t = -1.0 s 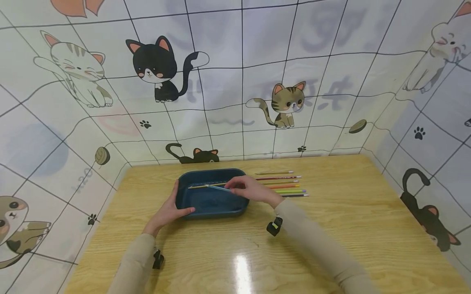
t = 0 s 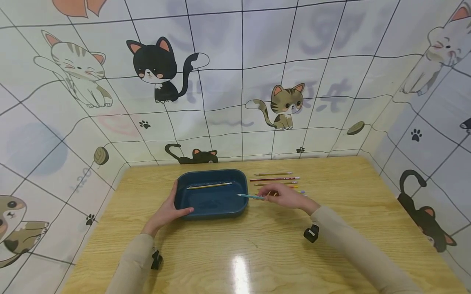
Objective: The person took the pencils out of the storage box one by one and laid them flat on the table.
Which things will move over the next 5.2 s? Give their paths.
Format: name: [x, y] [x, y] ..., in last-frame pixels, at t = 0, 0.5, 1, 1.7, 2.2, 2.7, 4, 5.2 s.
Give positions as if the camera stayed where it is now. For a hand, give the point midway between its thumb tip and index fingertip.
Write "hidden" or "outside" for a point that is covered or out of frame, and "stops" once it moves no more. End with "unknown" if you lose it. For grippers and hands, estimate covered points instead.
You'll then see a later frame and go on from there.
blue pencil: [257, 198] [270, 200] [277, 202] [278, 202] [277, 202] [277, 202] [277, 202] [281, 202]
right hand: [264, 198] [275, 200] [281, 202] [283, 203] [282, 203] [282, 203] [281, 201] [227, 187]

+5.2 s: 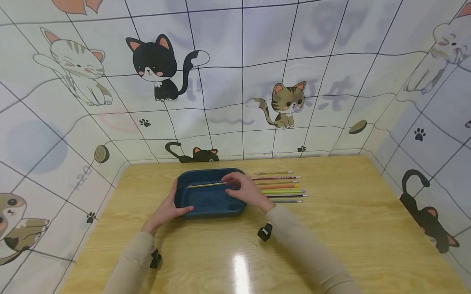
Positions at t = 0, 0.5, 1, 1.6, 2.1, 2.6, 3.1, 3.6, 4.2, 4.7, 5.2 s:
yellow pencil: [209, 185] [209, 185] [208, 184] [208, 184] [207, 191] [208, 191] [209, 191] [206, 189] [206, 186] [215, 184] [231, 184]
right hand: [227, 186] [218, 186] [217, 185] [216, 187] [216, 191] [218, 192] [216, 195] [216, 193] [219, 190] [231, 189] [247, 190]

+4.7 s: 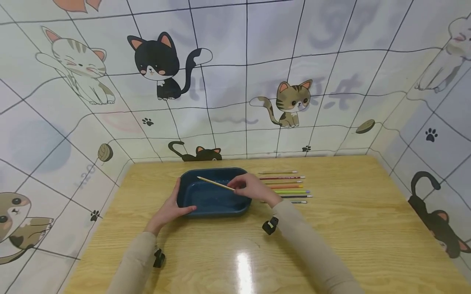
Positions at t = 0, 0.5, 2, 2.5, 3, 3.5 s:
yellow pencil: [218, 184] [234, 185] [283, 197] [282, 203] [282, 206] [282, 207]
right hand: [234, 190] [251, 190] [297, 198] [299, 204] stops

